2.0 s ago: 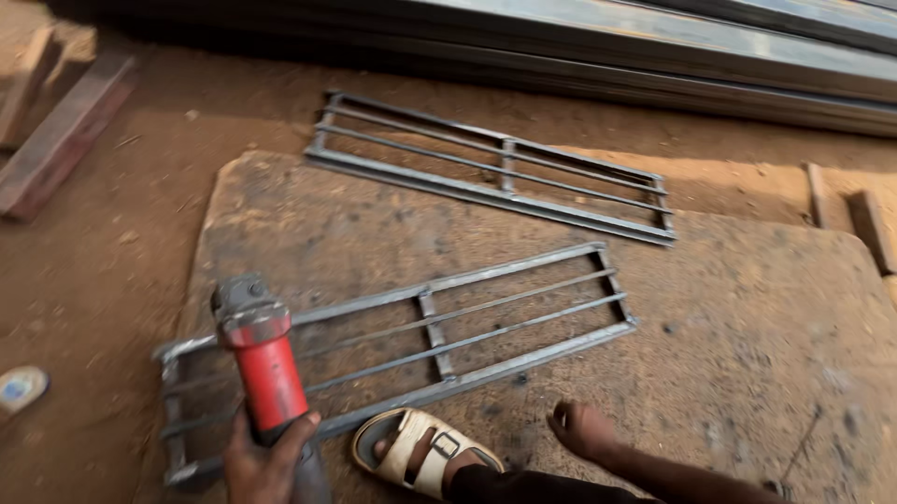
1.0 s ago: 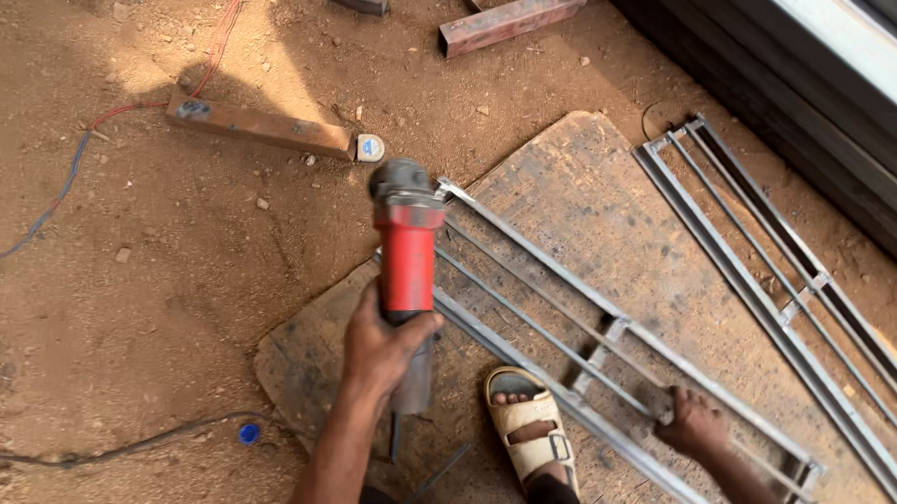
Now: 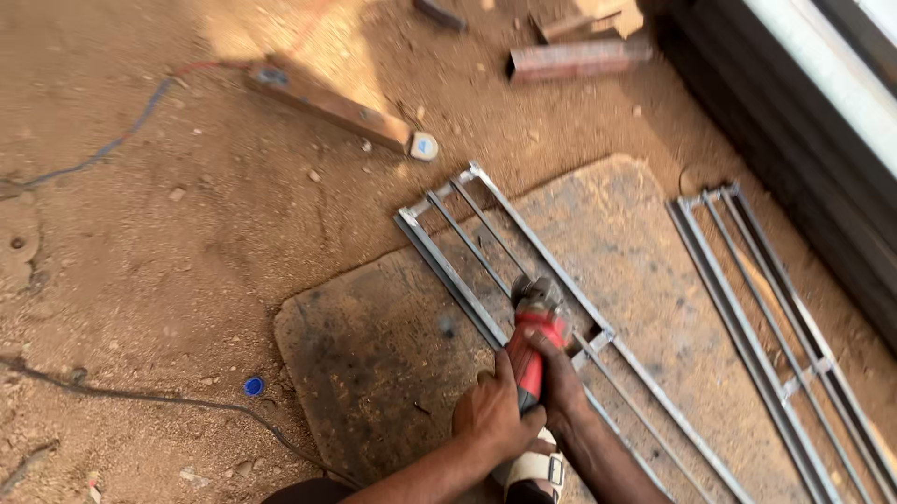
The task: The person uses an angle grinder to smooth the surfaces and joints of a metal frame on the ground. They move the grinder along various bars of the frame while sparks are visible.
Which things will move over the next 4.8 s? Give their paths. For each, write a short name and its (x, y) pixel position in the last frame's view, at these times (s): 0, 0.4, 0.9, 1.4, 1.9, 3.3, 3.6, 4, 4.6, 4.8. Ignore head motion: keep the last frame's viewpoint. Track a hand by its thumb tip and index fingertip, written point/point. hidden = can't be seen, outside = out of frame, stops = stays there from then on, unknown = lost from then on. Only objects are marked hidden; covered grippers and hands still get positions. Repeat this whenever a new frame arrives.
red angle grinder: (531, 357) (548, 364) (589, 384) (599, 419) (579, 424) (578, 417) (579, 410) (581, 398) (584, 399) (590, 406)
left hand: (543, 420)/(495, 346) (534, 480)/(573, 414) (567, 476)/(595, 443) (594, 430)/(572, 403) (586, 420)/(582, 431) (578, 399)/(573, 422) (578, 401)/(572, 424) (582, 406)/(573, 422) (591, 404)/(582, 425) (599, 408)/(592, 420)
right hand: (535, 330)/(515, 335) (544, 340)/(540, 338) (583, 361)/(590, 351) (583, 410)/(593, 404) (562, 404)/(579, 424) (561, 408)/(567, 403) (565, 409)/(568, 401) (562, 398)/(566, 391) (574, 392)/(589, 404) (572, 386)/(588, 400)

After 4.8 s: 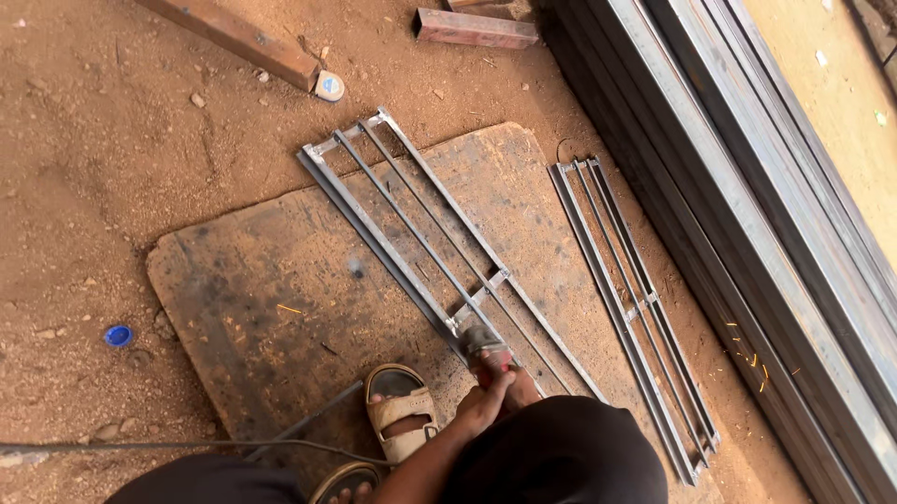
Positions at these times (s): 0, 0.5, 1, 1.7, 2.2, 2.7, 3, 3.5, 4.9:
red angle grinder: (495, 368) (494, 360) (507, 356) (490, 352) stops
left hand: (509, 367)/(493, 382) (506, 357)/(488, 381) (512, 359)/(506, 373) (496, 356)/(491, 358) (496, 351)/(493, 352) (498, 349)/(498, 356) (501, 346)/(496, 354) (501, 350)/(493, 360) (500, 354)/(496, 359)
right hand: (480, 350)/(489, 365) (479, 347)/(496, 361) (489, 351)/(498, 352) (471, 348)/(493, 347) (466, 344)/(494, 340) (466, 344)/(494, 345) (470, 340)/(490, 341) (479, 342)/(500, 345) (470, 347)/(498, 352)

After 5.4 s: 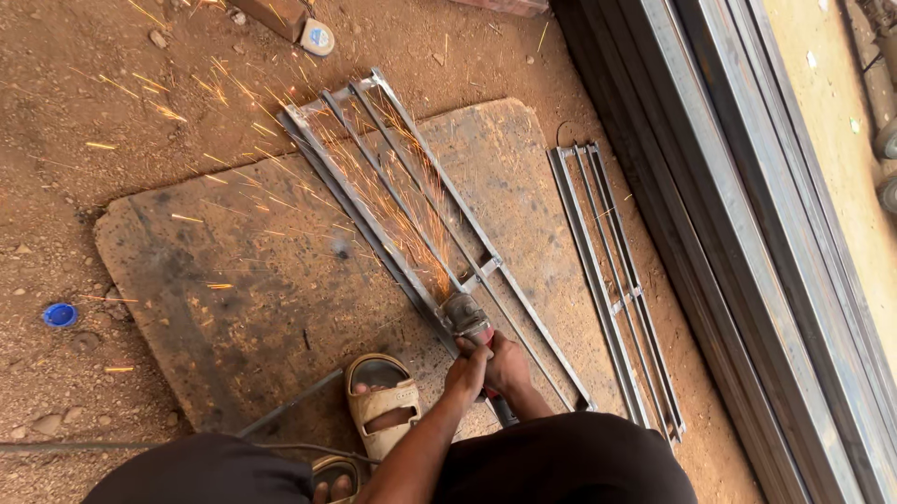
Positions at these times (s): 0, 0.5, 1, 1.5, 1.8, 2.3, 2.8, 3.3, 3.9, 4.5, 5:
red angle grinder: (481, 350) (479, 346) (478, 343) (512, 327) (489, 308) (532, 324) (523, 322) (525, 320) (525, 333) (514, 317) (527, 333)
left hand: (489, 353)/(479, 356) (485, 342)/(484, 355) (488, 345)/(486, 361) (538, 379)/(506, 320) (496, 368)/(471, 300) (553, 361)/(531, 323) (551, 341)/(532, 310) (549, 344)/(534, 319) (551, 356)/(537, 332) (534, 349)/(517, 323) (552, 361)/(531, 332)
right hand: (458, 343)/(487, 345) (463, 339)/(492, 345) (458, 334)/(489, 342) (543, 294)/(517, 308) (520, 290)/(486, 289) (527, 297)/(537, 305) (513, 305)/(536, 303) (512, 306)/(533, 306) (514, 316)/(533, 313) (502, 309)/(521, 304) (518, 316)/(536, 312)

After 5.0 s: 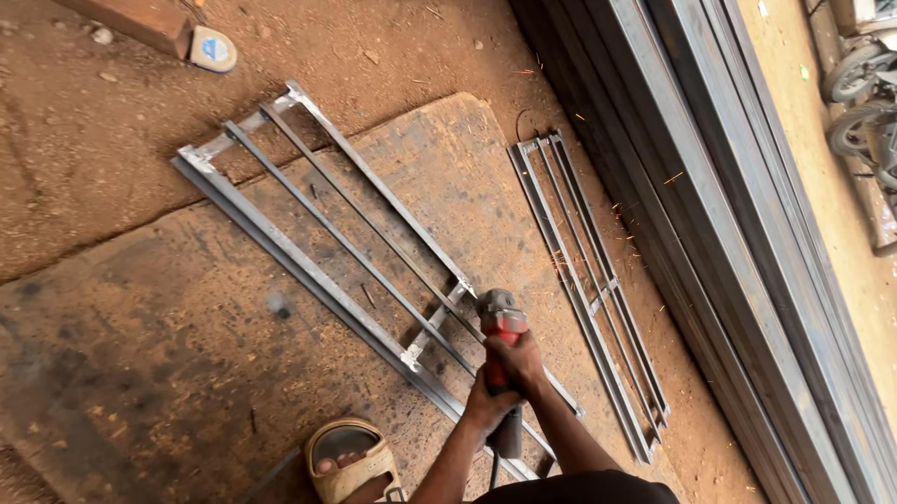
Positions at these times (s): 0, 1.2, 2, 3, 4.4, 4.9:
red angle grinder: (502, 361) (492, 352) (493, 352) (495, 341) stops
left hand: (531, 398)/(506, 360) (521, 381)/(503, 348) (521, 389)/(499, 351) (527, 377)/(506, 344) stops
right hand: (490, 342)/(510, 330) (478, 327)/(504, 315) (479, 333)/(488, 316) (482, 325)/(507, 314) stops

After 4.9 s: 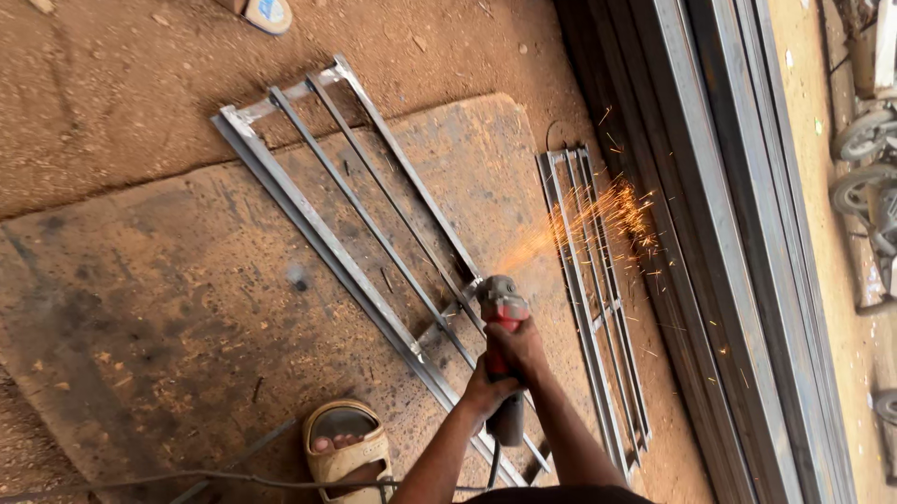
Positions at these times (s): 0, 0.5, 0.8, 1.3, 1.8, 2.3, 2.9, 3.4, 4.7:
red angle grinder: (503, 350) (502, 351) (504, 355) (504, 358) (498, 356) (497, 362) (551, 384) (586, 413) (568, 394)
left hand: (526, 387)/(508, 352) (528, 383)/(507, 354) (530, 389)/(513, 356) (529, 394)/(516, 361) (518, 399)/(501, 364) (523, 408)/(494, 360) (497, 453)/(553, 438) outside/(556, 416) (523, 484)/(552, 398)
right hand: (492, 329)/(513, 320) (490, 326)/(513, 321) (491, 330)/(517, 324) (493, 334)/(514, 329) (490, 335)/(512, 334) (487, 340)/(506, 331) (558, 349)/(544, 346) (603, 388)/(579, 371) (585, 372)/(563, 350)

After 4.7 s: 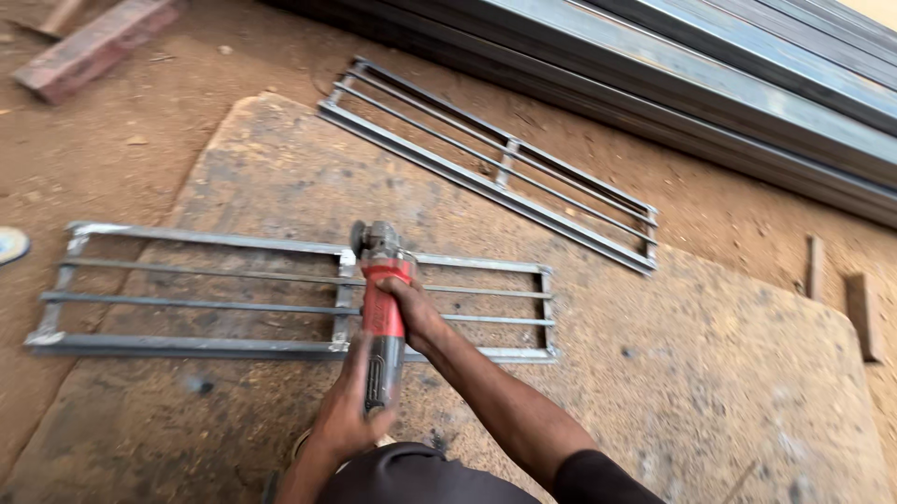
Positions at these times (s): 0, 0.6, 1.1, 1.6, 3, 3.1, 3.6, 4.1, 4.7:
red angle grinder: (384, 308) (176, 363) outside outside (331, 293) (381, 299) (435, 297) (430, 320) (431, 326)
barred steel frame: (343, 300) (342, 307) (344, 311) (324, 310) (67, 317) stops
left hand: (390, 402)/(361, 328) (221, 409)/(191, 385) outside outside (365, 341)/(331, 311) (406, 336)/(368, 314) (423, 373)/(453, 344) (423, 336)/(423, 319) (428, 308)/(429, 312)
right hand: (381, 281)/(370, 273) (420, 360)/(435, 284) (435, 366)/(442, 310) (430, 343)/(423, 299) (320, 260)/(302, 255) (380, 266)/(362, 263) (427, 274)/(437, 273) (406, 307)/(447, 278) (402, 314)/(427, 303)

